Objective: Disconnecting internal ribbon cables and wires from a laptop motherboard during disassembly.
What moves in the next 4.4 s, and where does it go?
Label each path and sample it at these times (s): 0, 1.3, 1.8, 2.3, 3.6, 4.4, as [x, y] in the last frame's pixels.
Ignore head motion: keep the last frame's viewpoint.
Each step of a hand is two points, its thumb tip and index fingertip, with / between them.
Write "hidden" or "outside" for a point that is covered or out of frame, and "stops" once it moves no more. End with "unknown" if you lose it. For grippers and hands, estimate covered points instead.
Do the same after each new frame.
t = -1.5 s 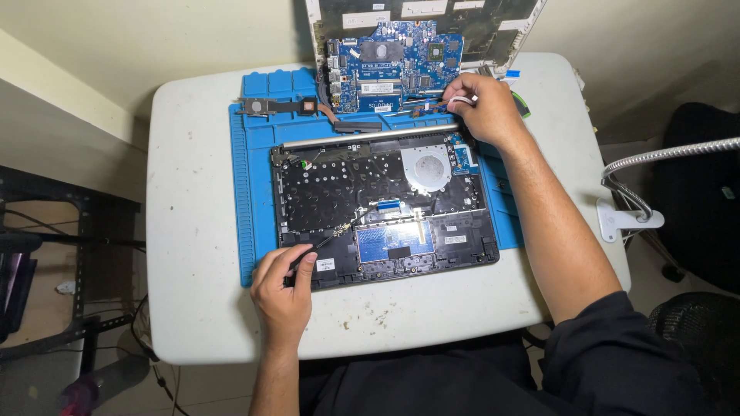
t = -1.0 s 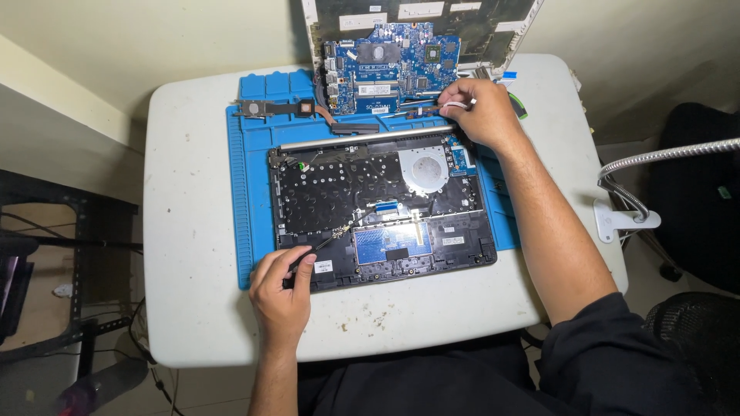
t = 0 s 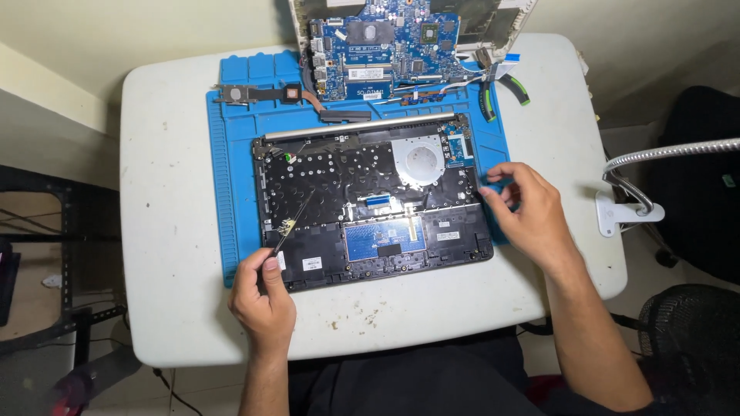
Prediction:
dark-handled screwdriver: [288, 228] [217, 187] [219, 171] [222, 172] [229, 191] [229, 191]
left hand: [268, 262]/[270, 252] [220, 215]/[220, 211] [228, 200]/[221, 188] [230, 200]/[221, 190] [314, 298]/[300, 272] [308, 292]/[302, 280]
right hand: [486, 192]/[490, 176] [463, 241]/[484, 220] [457, 246]/[481, 220] [455, 250]/[480, 219] [458, 269]/[470, 236] [467, 261]/[475, 257]

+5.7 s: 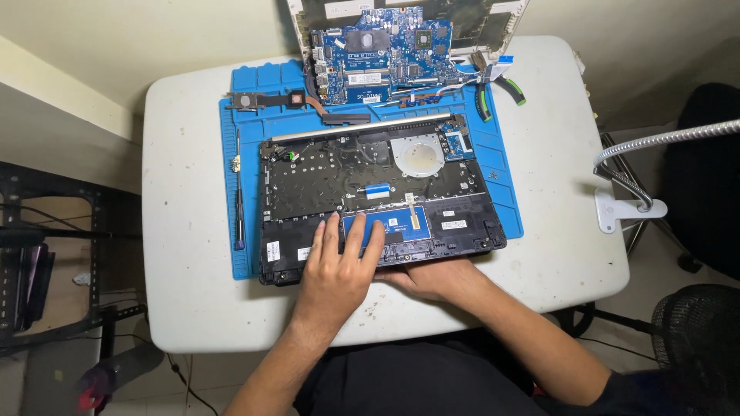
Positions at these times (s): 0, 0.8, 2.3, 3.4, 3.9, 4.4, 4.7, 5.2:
left hand: [371, 244]/[379, 227] [366, 221]/[376, 206] [378, 248]/[370, 231] [352, 194]/[349, 169] [354, 195]/[348, 170] [354, 196]/[349, 171] [296, 167]/[297, 147] [264, 157]/[271, 142]
right hand: [362, 273]/[377, 223] [364, 274]/[378, 228] [468, 157]/[467, 142] [452, 127]/[449, 116] [457, 119]/[451, 117] [448, 105]/[450, 111] [412, 145]/[408, 113] [385, 182]/[387, 143]

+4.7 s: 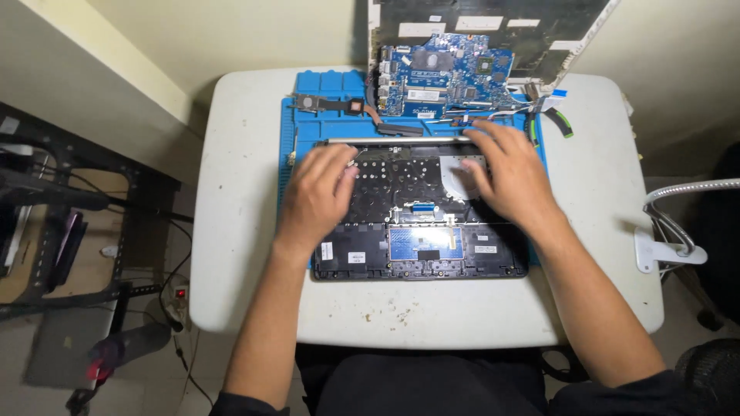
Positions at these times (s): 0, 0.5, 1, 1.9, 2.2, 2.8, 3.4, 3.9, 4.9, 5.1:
small blue circuit board: [504, 167] [504, 167] [504, 167] [504, 167] [504, 167] [504, 167] [504, 165] [504, 166] [489, 137] [468, 113]
left hand: [355, 169]/[357, 150] [319, 156]/[327, 142] [321, 150]/[325, 143] [322, 132]/[329, 134] [326, 129]/[332, 133] [327, 127]/[329, 115] [388, 182]/[389, 172] [387, 183]/[389, 173] stops
right hand: [464, 161]/[465, 131] [432, 193]/[438, 157] [433, 194]/[439, 157] [432, 196]/[438, 157] [433, 196]/[437, 157] [432, 196]/[440, 154] [487, 185]/[518, 164] [491, 184]/[525, 160] [509, 130]/[527, 120] [484, 112]/[489, 120]

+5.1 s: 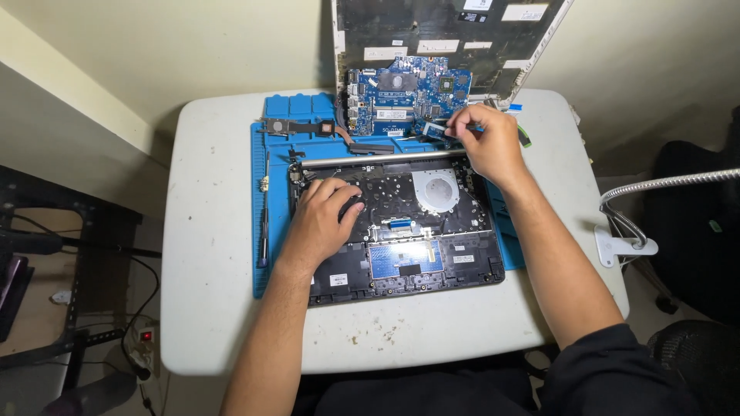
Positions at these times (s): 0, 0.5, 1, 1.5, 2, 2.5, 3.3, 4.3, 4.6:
power jack with cable: [308, 176] [308, 176] [308, 176] [308, 176] [309, 178] [311, 177] [311, 173] [328, 147] [329, 145]
left hand: [359, 206]/[360, 195] [359, 207]/[360, 195] [359, 207]/[360, 195] [293, 172]/[301, 171] [291, 185]/[291, 182] [292, 180]/[292, 182] [293, 176]/[292, 173] [317, 149]/[318, 153] [315, 157]/[315, 155]
right hand: [450, 129]/[455, 137] [449, 130]/[452, 134] [456, 134]/[450, 131] [414, 211]/[413, 190] stops

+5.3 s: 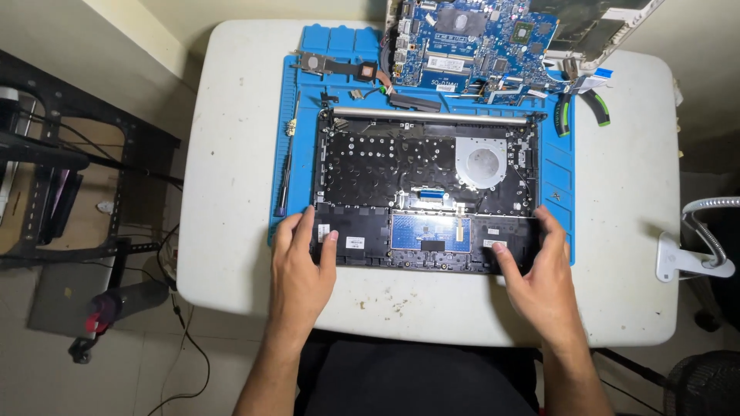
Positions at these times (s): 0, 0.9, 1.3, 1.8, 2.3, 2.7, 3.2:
blue laptop motherboard: [469, 44] [469, 44] [469, 44] [469, 44] [466, 45] [479, 52] [493, 16]
left hand: [332, 233]/[313, 207] [324, 236]/[312, 218] [314, 227]/[307, 217] [440, 64]/[445, 45] [406, 26]/[397, 8] [414, 19]/[415, 12] [400, 6]/[412, 1]
right hand: [497, 249]/[539, 213] [508, 247]/[532, 226] [586, 110]/[597, 85] [514, 246]/[522, 230] [539, 293]/[558, 288] [535, 294]/[558, 289] [487, 222]/[504, 176]

